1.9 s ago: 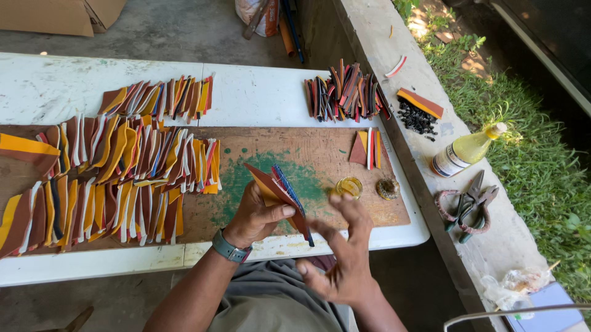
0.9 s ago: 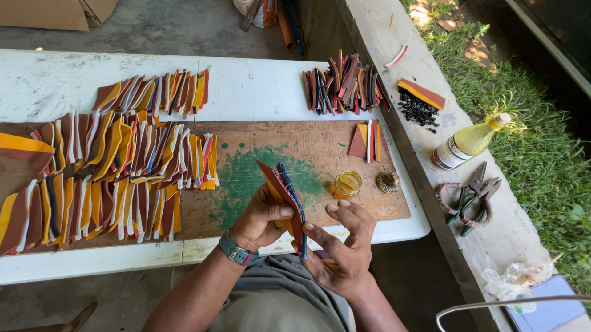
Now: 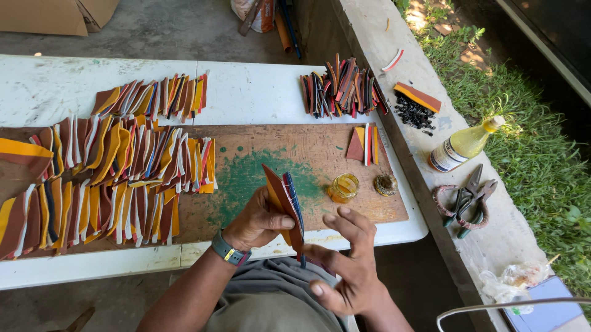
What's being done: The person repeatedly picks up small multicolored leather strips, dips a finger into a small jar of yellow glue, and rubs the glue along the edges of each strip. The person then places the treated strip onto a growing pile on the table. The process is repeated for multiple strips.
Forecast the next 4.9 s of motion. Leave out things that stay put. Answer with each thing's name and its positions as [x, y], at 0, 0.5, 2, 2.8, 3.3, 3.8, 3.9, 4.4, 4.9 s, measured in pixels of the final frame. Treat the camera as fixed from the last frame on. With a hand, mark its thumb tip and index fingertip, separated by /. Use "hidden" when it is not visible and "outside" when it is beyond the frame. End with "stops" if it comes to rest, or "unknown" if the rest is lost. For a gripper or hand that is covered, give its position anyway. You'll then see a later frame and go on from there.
brown and yellow leather strip bundle with blue edge: [285, 207] [293, 226] [281, 213] [340, 137] [365, 150] [354, 156] [354, 155] [350, 148] [350, 148]
left hand: [289, 223]/[295, 205] [294, 241]/[299, 225] [285, 224]/[291, 209] [337, 145]/[337, 140] [360, 161]/[367, 153] [344, 157]/[358, 157] [337, 154]/[359, 155] [286, 120]/[302, 109] [165, 132]/[163, 123]
right hand: [309, 282]/[306, 245] [313, 251]/[308, 209] [316, 267]/[312, 238] [384, 212]/[389, 197] [388, 223]/[392, 211] [388, 225]/[391, 214] [389, 225]/[392, 213] [390, 220]/[395, 207] [389, 214]/[392, 203]

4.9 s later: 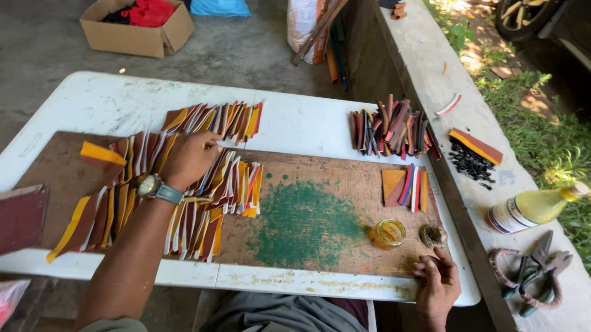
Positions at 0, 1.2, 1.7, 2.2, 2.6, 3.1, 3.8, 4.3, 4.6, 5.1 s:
brown and yellow leather strip bundle with white edge: [78, 224] [79, 206] [89, 201] [48, 190] [190, 209] [309, 258] [302, 300] [308, 284] [296, 266] [312, 241]
left hand: [220, 148]/[219, 139] [103, 218]/[90, 215] [102, 217]/[93, 214] [54, 205]/[52, 203] [176, 217]/[180, 211] [298, 255]/[298, 238] [291, 288]/[319, 279] [317, 287]/[322, 267] [303, 259]/[308, 251] [291, 241]/[292, 241]
right hand: [433, 262]/[438, 250] [353, 248]/[357, 232] [351, 249]/[355, 231] [352, 249]/[356, 232] [316, 244]/[331, 214] [318, 243]/[340, 211] [316, 290]/[312, 240] [332, 271]/[336, 223] [316, 269]/[335, 229] [377, 254]/[394, 224]

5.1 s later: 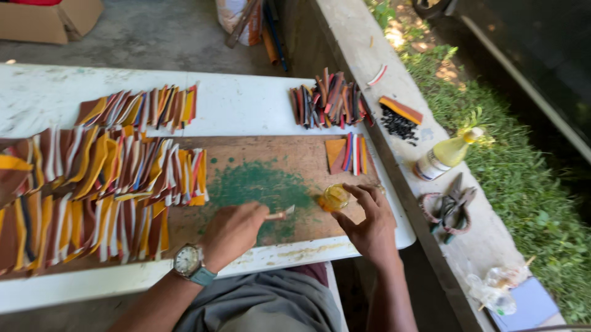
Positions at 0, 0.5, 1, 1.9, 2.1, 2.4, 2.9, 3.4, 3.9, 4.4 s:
brown and yellow leather strip bundle with white edge: [276, 215] [281, 234] [269, 231] [279, 248] stops
left hand: [256, 220]/[257, 221] [270, 233]/[267, 232] [278, 223]/[283, 215] [286, 236]/[291, 221] [287, 239]/[293, 226] [281, 232]/[287, 219] [280, 236]/[288, 222] [283, 237]/[289, 223] stops
right hand: [336, 216]/[347, 186] [339, 225]/[339, 200] [345, 228]/[342, 202] [318, 252]/[309, 210] [311, 256]/[303, 215] [308, 265]/[303, 224] [312, 248]/[317, 206] [309, 250]/[311, 211] [301, 269]/[299, 228] [298, 269]/[294, 230]

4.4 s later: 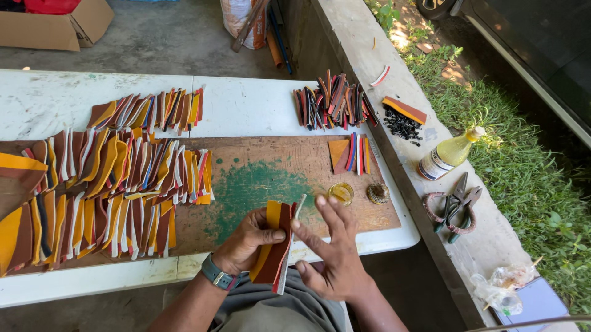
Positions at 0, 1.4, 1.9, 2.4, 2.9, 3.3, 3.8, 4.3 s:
brown and yellow leather strip bundle with white edge: [277, 243] [279, 235] [275, 239] [273, 237] [272, 230] [274, 224] [270, 223] [279, 225]
left hand: [282, 234]/[288, 223] [283, 224]/[289, 215] [279, 228]/[285, 216] [278, 227]/[281, 217] [273, 223]/[275, 215] [282, 224]/[283, 218] [273, 221]/[278, 212] [284, 225]/[287, 214]
right hand: [300, 263]/[295, 225] [305, 273]/[291, 236] [303, 249]/[305, 204] [299, 275]/[293, 232] [290, 275]/[293, 230] [290, 243]/[315, 200] [343, 216]/[346, 190] [347, 220]/[348, 191]

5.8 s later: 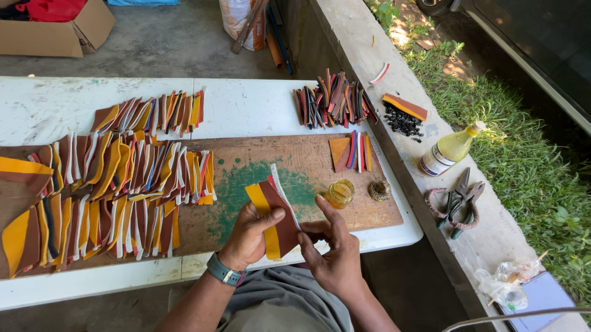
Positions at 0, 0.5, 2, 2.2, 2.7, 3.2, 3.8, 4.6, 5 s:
brown and yellow leather strip bundle with white edge: [275, 216] [274, 217] [266, 207] [272, 207] [281, 209] [280, 213] [268, 209] [280, 213] [281, 215]
left hand: [279, 213]/[281, 208] [282, 223]/[282, 212] [271, 215]/[273, 201] [275, 215]/[276, 197] [286, 219]/[289, 203] [286, 225]/[291, 208] [273, 221]/[275, 201] [282, 221]/[284, 204] [282, 223]/[284, 207]
right hand: [301, 237]/[321, 199] [296, 264]/[298, 221] [327, 224]/[333, 205] [348, 204]/[346, 194] [316, 273]/[304, 228] [304, 270]/[301, 231] [336, 217]/[342, 200] [317, 301]/[298, 255] [308, 295]/[299, 256]

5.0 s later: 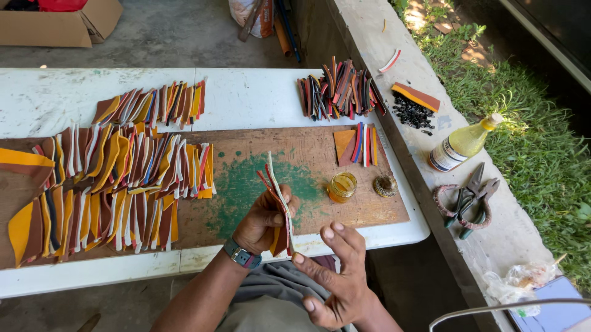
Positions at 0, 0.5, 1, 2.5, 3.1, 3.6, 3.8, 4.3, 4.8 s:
brown and yellow leather strip bundle with white edge: [280, 209] [280, 206] [279, 210] [279, 210] [282, 214] [277, 211] [275, 208] [279, 228] [279, 228]
left hand: [281, 217]/[284, 200] [281, 219]/[286, 199] [281, 221]/[286, 203] [282, 221]/[289, 205] [288, 226]/[293, 209] [282, 218]/[284, 199] [278, 219]/[282, 203] [282, 235]/[288, 215] [282, 224]/[287, 214]
right hand: [305, 293]/[297, 252] [301, 291]/[297, 252] [295, 280]/[294, 244] [296, 279]/[297, 238] [304, 277]/[301, 229] [305, 298]/[299, 252] [305, 305]/[297, 258] [295, 278]/[294, 237] [303, 280]/[301, 238]

